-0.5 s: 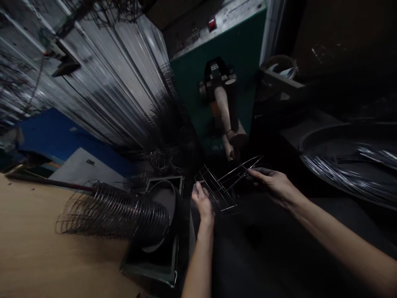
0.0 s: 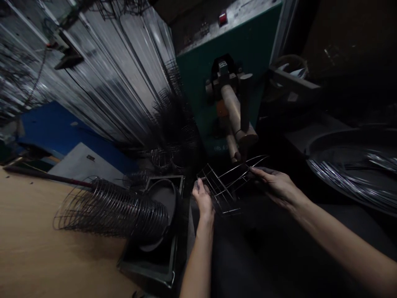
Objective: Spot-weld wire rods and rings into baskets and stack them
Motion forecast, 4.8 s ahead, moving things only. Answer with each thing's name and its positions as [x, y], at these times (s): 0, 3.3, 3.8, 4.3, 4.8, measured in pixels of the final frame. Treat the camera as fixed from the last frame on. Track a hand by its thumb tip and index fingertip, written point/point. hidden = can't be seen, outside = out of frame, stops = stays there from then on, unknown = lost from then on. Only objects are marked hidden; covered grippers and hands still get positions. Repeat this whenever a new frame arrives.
round wire basket: hidden outside [256, 221] [287, 228] [322, 231]
left hand: [199, 177]/[204, 181] outside [205, 197]/[210, 205] [236, 201]/[233, 203] [228, 194]/[229, 197]

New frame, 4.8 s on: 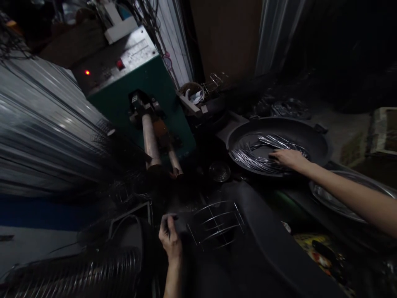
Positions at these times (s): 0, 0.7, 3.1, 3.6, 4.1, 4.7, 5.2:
round wire basket: [216, 224] [216, 224] [178, 199] [183, 198] stops
U-shaped wire handle: hidden hidden hidden hidden [259, 134] [204, 158] [183, 145]
left hand: [170, 217]/[176, 218] [213, 172]/[223, 176] [176, 196]/[162, 182] [170, 231]/[150, 218] [218, 221]/[222, 210] [218, 166]/[228, 165] [175, 194]/[157, 179]
right hand: [273, 158]/[269, 161] [221, 182]/[222, 189] [168, 169]/[171, 171] unknown

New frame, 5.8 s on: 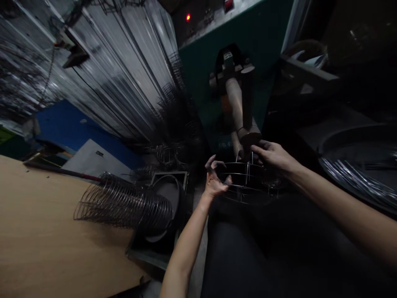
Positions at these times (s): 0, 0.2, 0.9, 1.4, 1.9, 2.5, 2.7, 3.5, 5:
round wire basket: [246, 180] [244, 179] [242, 179] [285, 236] [289, 264] [301, 272] [295, 267] [287, 252] [252, 175]
U-shaped wire handle: hidden hidden hidden [284, 155] [281, 197] [271, 183] [268, 181] [277, 191] hidden
U-shaped wire handle: hidden hidden hidden [299, 162] [285, 198] [285, 194] [280, 184] [283, 193] hidden
left hand: [230, 177]/[217, 159] [228, 176]/[215, 158] [227, 173]/[214, 154] [280, 267]/[296, 259] [301, 245]/[300, 236] [287, 201]/[286, 201] [292, 205]/[288, 201] [267, 255]/[261, 222] [244, 175]/[226, 152]
right hand: [245, 145]/[245, 144] [241, 145]/[247, 147] [244, 143]/[246, 143] [304, 187]/[304, 170] [274, 176]/[265, 170] unknown

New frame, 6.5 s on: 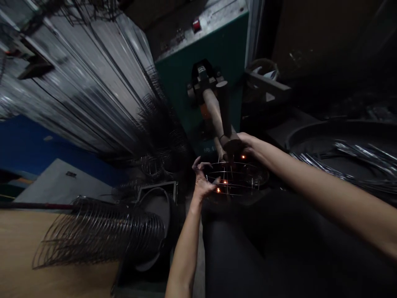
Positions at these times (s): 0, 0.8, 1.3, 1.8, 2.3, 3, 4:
round wire basket: [231, 179] [272, 207] [287, 239] outside outside [288, 280] [287, 277]
U-shaped wire handle: hidden [280, 168] [268, 178] [270, 203] [249, 188] [232, 163] [233, 163]
U-shaped wire handle: hidden [285, 170] [271, 182] [273, 205] [251, 189] [234, 164] [235, 164]
left hand: [221, 176]/[202, 158] [261, 188]/[268, 193] [234, 191]/[238, 202] [245, 212]/[245, 202] [236, 198]/[239, 188] [222, 170]/[222, 168] [221, 169]/[221, 173]
right hand: [223, 139]/[228, 140] [271, 215]/[262, 217] [319, 183]/[280, 168] [305, 220]/[294, 212] [280, 195]/[256, 183] [253, 168]/[237, 160] [246, 165]/[243, 163]

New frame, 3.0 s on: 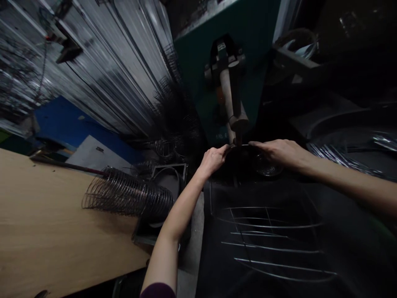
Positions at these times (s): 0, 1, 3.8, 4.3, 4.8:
round wire basket: [273, 240] [273, 238] hidden hidden [224, 174]
U-shaped wire handle: [241, 145] [241, 145] hidden hidden [243, 154]
U-shaped wire handle: [243, 146] [244, 145] hidden hidden [249, 160]
right hand: [261, 150]/[247, 143] [254, 146]/[252, 146] [321, 204]/[312, 193] [297, 180]/[289, 174] [269, 159]/[267, 161]

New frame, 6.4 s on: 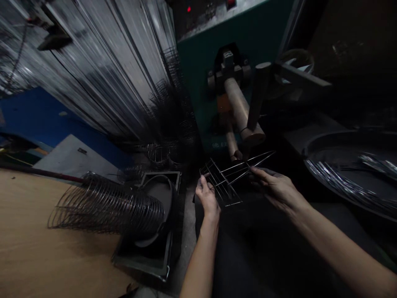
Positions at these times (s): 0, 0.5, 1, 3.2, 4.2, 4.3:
U-shaped wire handle: [245, 162] [244, 161] [235, 158] [253, 169] [243, 165] [243, 165]
U-shaped wire handle: [250, 169] [249, 168] [240, 167] [261, 177] [248, 173] [248, 172]
left hand: [202, 175]/[209, 175] [201, 172]/[207, 172] [196, 169]/[203, 169] [207, 185]/[212, 186] [199, 180]/[205, 183] [198, 179]/[204, 182]
right hand: [249, 169]/[250, 169] [253, 171]/[253, 171] [257, 187]/[258, 188] [391, 214]/outside [250, 169]/[251, 169] [251, 169]/[251, 169]

